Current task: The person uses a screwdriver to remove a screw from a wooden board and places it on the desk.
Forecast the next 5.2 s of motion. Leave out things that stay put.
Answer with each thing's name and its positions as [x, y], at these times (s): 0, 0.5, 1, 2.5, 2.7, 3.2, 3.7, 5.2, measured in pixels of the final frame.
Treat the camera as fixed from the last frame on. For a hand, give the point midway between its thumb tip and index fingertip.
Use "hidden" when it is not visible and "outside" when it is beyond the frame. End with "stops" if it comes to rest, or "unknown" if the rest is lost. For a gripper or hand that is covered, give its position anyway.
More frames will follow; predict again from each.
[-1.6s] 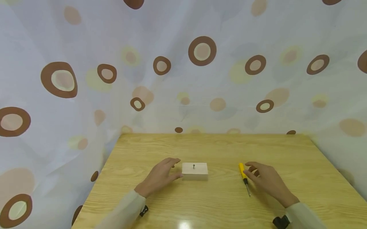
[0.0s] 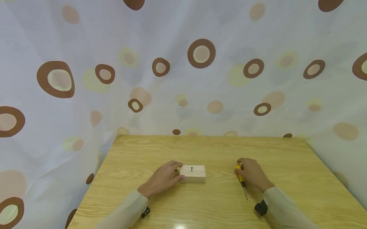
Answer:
yellow-handled screwdriver: [242, 181] [245, 179] [243, 173] [217, 158] [212, 156] [203, 155] [196, 154] [194, 156]
right hand: [238, 165] [240, 164] [238, 156] [218, 145] [214, 144] [206, 143] [199, 142] [195, 147]

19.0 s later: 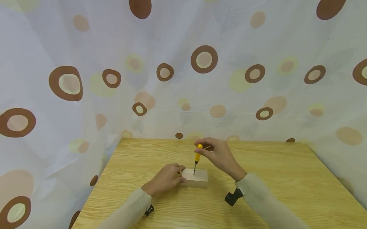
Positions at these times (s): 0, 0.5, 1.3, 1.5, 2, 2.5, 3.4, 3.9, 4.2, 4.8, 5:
yellow-handled screwdriver: [197, 158] [197, 158] [197, 157] [198, 157] [199, 156] [205, 157] [222, 164] [230, 169] [234, 172] [238, 177] [239, 178]
right hand: [198, 146] [199, 146] [200, 146] [200, 145] [202, 143] [209, 143] [221, 148] [228, 152] [232, 154] [237, 159] [238, 161]

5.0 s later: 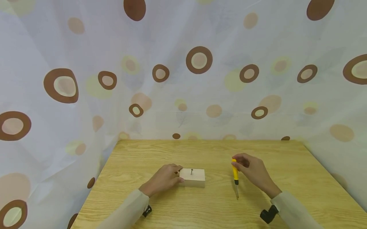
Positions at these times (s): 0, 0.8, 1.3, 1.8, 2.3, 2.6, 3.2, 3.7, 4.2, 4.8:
yellow-handled screwdriver: [236, 177] [237, 181] [238, 183] [238, 184] [239, 183] [239, 184] [240, 186] stops
left hand: [188, 171] [188, 171] [190, 164] [196, 166] [198, 168] [198, 169] [198, 168] [198, 170] [199, 169] [196, 165]
right hand: [234, 160] [234, 163] [235, 164] [236, 165] [236, 165] [236, 165] [237, 166] stops

